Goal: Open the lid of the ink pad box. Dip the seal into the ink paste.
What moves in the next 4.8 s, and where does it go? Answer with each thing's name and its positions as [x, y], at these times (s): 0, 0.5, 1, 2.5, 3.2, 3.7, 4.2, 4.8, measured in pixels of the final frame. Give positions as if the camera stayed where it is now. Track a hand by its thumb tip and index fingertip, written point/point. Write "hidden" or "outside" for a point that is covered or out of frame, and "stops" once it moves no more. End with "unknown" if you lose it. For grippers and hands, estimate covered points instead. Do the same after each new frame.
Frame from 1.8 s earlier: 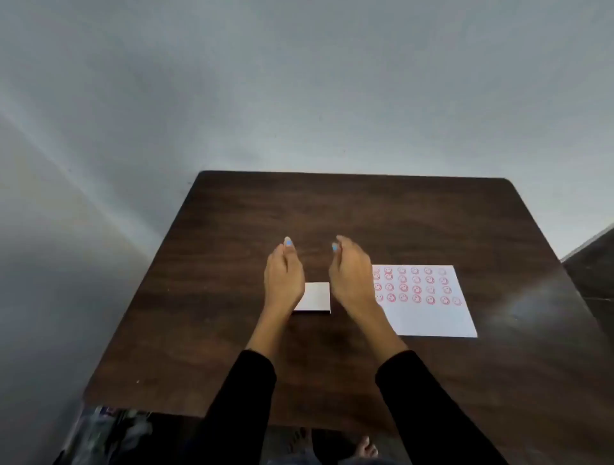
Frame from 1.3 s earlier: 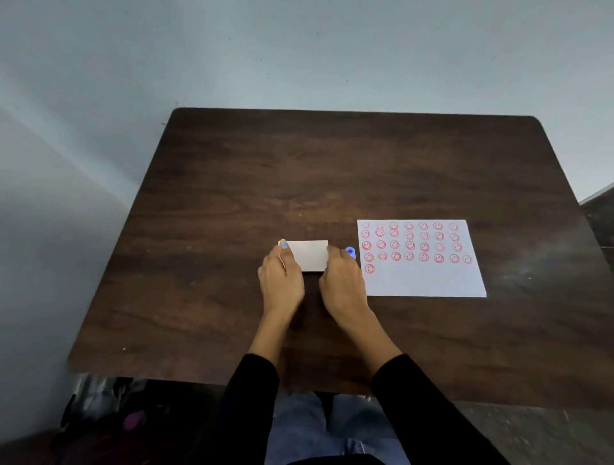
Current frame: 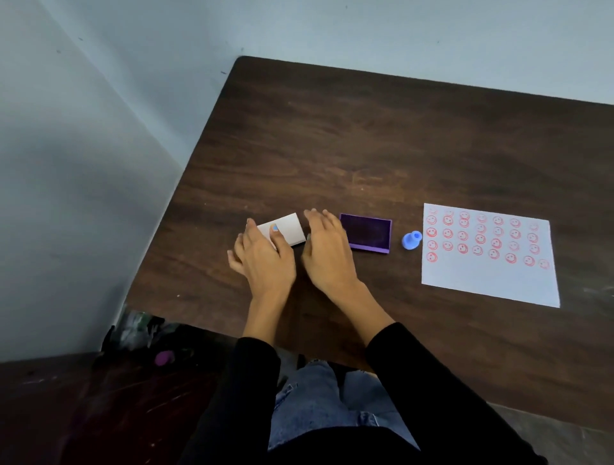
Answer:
small blue seal stamp: [414, 238] [414, 238] [416, 225] [445, 200] [379, 215] [356, 228] stops
round blue stamp cap: [409, 244] [409, 244] [407, 232] [423, 257] stops
left hand: [270, 228]/[246, 219] [392, 248]/[378, 206] [409, 240]/[399, 225] [425, 261]/[379, 210] [394, 253]/[331, 214] [368, 243]/[330, 212] [360, 240]/[331, 212] [359, 240]/[330, 212]
right hand: [312, 239]/[309, 208] [405, 241]/[420, 223] [419, 222]/[421, 218] [452, 194]/[444, 190] [377, 211]/[382, 207] [353, 228]/[358, 222] stops

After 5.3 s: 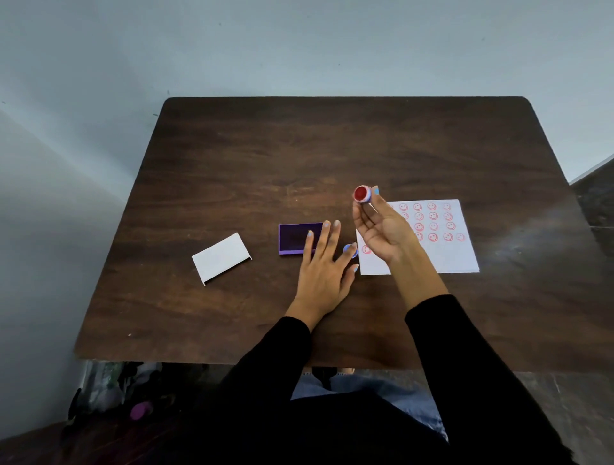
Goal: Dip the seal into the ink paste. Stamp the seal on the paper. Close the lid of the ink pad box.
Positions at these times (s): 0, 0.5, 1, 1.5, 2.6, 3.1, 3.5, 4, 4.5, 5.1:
small blue seal stamp: [364, 194] [404, 216] [406, 233] [390, 243] [381, 244] [381, 244] [383, 244] [394, 239] [455, 219] [443, 197]
left hand: [353, 265]/[351, 247] [364, 249]/[347, 215] [375, 264]/[367, 210] [375, 268]/[367, 211] [369, 265]/[366, 213] [369, 264]/[365, 212] [370, 265]/[367, 212] [373, 270]/[367, 212] [352, 262]/[342, 233] [342, 260]/[332, 239]
right hand: [369, 189]/[363, 191] [406, 215]/[397, 216] [411, 230]/[415, 228] [383, 245]/[395, 239] [372, 246]/[385, 242] [372, 244]/[386, 239] [374, 243]/[387, 238] [386, 235]/[397, 234] [444, 211]/[451, 214] [437, 189]/[442, 192]

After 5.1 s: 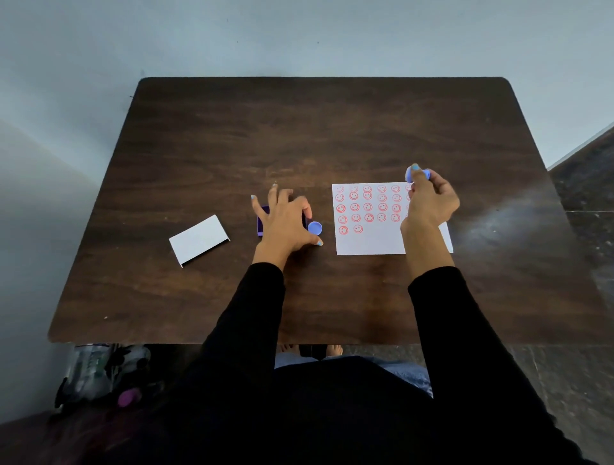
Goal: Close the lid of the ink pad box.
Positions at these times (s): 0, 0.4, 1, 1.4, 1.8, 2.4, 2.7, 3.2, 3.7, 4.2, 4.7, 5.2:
white ink pad lid: [199, 240] [199, 240] [199, 240] [199, 240] [199, 240] [199, 240] [199, 240] [199, 240] [199, 240] [197, 237] [253, 205] [278, 213]
small blue seal stamp: [417, 175] [370, 165] [308, 186] [303, 192] [302, 192] [307, 194] [320, 199] [323, 208] stops
round blue stamp cap: [315, 228] [318, 225] [299, 204] [295, 199] [295, 197] [300, 200] [317, 207] [320, 215] stops
left hand: [321, 240]/[310, 219] [321, 232]/[316, 220] [303, 205]/[298, 196] [299, 199]/[293, 190] [300, 205]/[290, 191] [309, 207]/[298, 194] [285, 196]/[276, 182] [278, 195]/[269, 186] [197, 208]/[184, 210] [158, 238]/[151, 245] [231, 219]/[217, 204] [254, 230]/[247, 208]
right hand: [413, 166]/[418, 170] [367, 157]/[370, 159] [304, 183]/[306, 181] [299, 192]/[300, 189] [300, 195]/[299, 189] [303, 196]/[304, 191] [321, 203]/[317, 193] [326, 212]/[318, 194] [257, 225]/[249, 192] [223, 259]/[218, 222] [277, 213]/[274, 198] [304, 221]/[304, 209]

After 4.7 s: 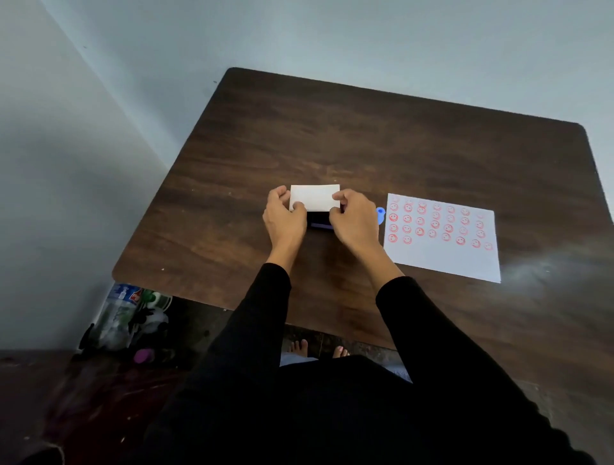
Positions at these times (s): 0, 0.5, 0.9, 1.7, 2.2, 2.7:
white ink pad lid: [315, 197] [336, 210] [336, 213] [337, 213] [345, 211] [345, 211]
left hand: [294, 205]/[283, 189] [311, 220]/[308, 199] [312, 221]/[309, 200] [314, 218]/[307, 199] [312, 210]/[304, 193] [343, 198]/[317, 166]
right hand: [338, 208]/[336, 194] [360, 221]/[360, 211] [359, 228]/[361, 214] [357, 226]/[360, 215] [374, 213]/[385, 196] [392, 208]/[405, 186]

